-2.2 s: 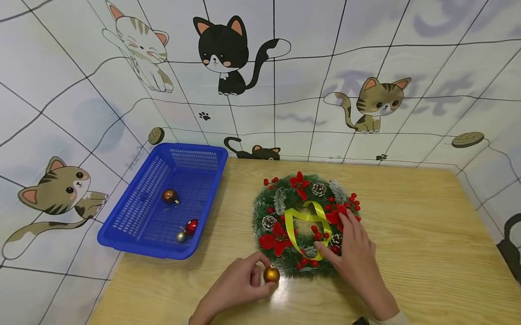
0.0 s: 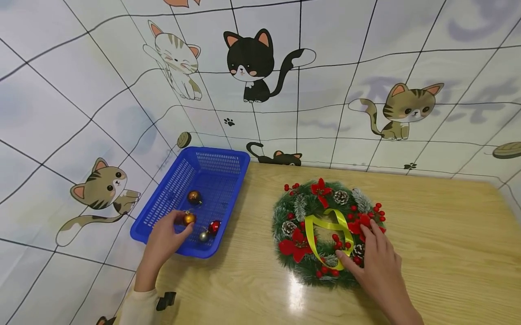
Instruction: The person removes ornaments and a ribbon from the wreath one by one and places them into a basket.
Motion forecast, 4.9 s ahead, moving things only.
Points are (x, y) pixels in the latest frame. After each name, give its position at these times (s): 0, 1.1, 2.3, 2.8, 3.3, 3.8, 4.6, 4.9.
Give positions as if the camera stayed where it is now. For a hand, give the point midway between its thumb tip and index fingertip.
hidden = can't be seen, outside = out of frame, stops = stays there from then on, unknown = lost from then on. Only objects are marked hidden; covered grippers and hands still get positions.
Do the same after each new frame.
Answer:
small orange ball ornament: (189, 218) (192, 226) (199, 223) stops
left hand: (191, 222) (195, 230) (198, 229) (201, 214) (229, 208) (280, 228) (300, 233) (297, 231)
right hand: (353, 239) (353, 239) (358, 238) (358, 240) (356, 240) (357, 241) (369, 237) (372, 233)

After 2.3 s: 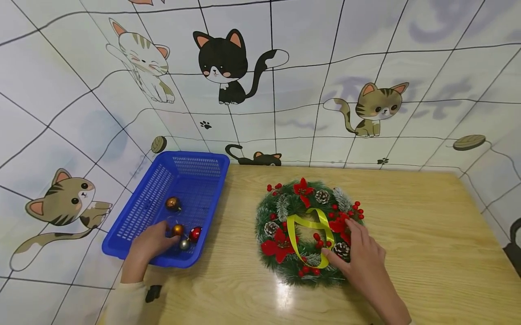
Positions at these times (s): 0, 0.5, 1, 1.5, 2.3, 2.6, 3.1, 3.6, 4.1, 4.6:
large shiny gold ball ornament: hidden hidden hidden hidden (362, 288) (362, 288) (362, 288) (358, 292) (351, 296) (337, 300)
left hand: (177, 237) (180, 221) (208, 213) (261, 231) (282, 233) (279, 231) (279, 232) (278, 232) (272, 229) (268, 228)
right hand: (338, 234) (338, 236) (336, 237) (337, 237) (348, 233) (351, 229) (344, 223) (339, 227) (338, 230) (335, 232)

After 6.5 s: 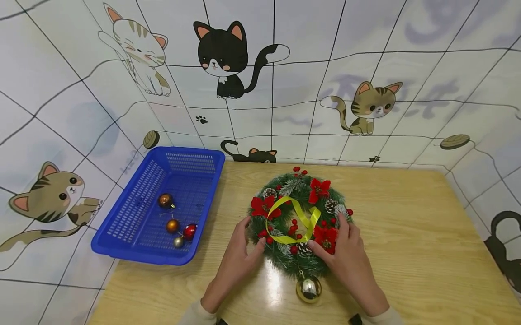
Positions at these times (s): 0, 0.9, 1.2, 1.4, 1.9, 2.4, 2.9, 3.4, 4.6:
large shiny gold ball ornament: (309, 289) (300, 285) (299, 283) (299, 283) (300, 283) (299, 283) (298, 281) (287, 279) (268, 250)
left hand: (260, 226) (266, 236) (274, 248) (283, 259) (298, 281) (303, 283) (304, 283) (296, 278) (275, 250)

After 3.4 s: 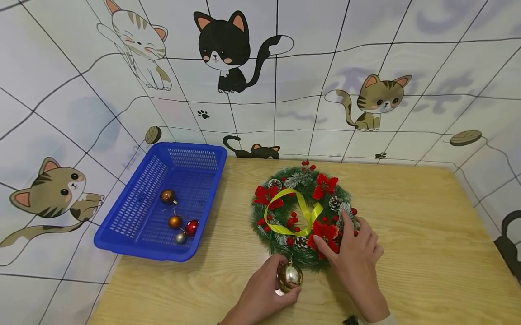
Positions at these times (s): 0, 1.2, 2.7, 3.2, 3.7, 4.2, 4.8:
large shiny gold ball ornament: (290, 277) (270, 248) (220, 223) (201, 214) (184, 210) (169, 209) (161, 200)
left hand: (299, 277) (278, 248) (226, 222) (208, 214) (189, 209) (174, 208) (166, 201)

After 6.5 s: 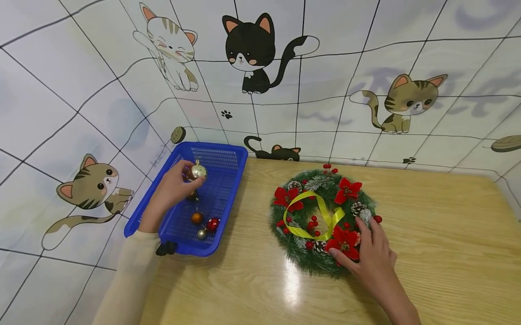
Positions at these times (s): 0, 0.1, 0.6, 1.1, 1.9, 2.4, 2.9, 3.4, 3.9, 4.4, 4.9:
large shiny gold ball ornament: (198, 172) (200, 172) (208, 170) (212, 176) (220, 185) (221, 188) (223, 187) (228, 184) stops
left hand: (202, 174) (204, 173) (210, 172) (215, 179) (222, 187) (224, 191) (224, 191) (222, 185) (225, 171) (242, 165) (259, 170)

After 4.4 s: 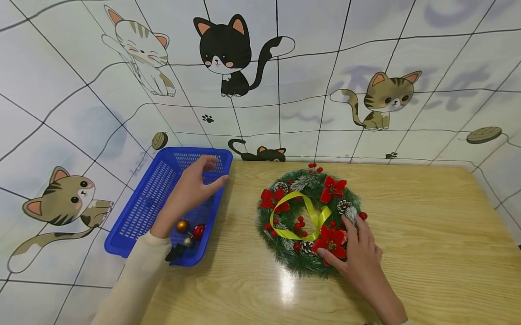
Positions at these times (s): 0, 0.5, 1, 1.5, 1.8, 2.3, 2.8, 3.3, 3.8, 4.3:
left hand: (225, 169) (242, 174) (261, 188) (272, 196) (276, 203) (278, 207) (281, 210) (278, 210) (275, 205) (264, 193)

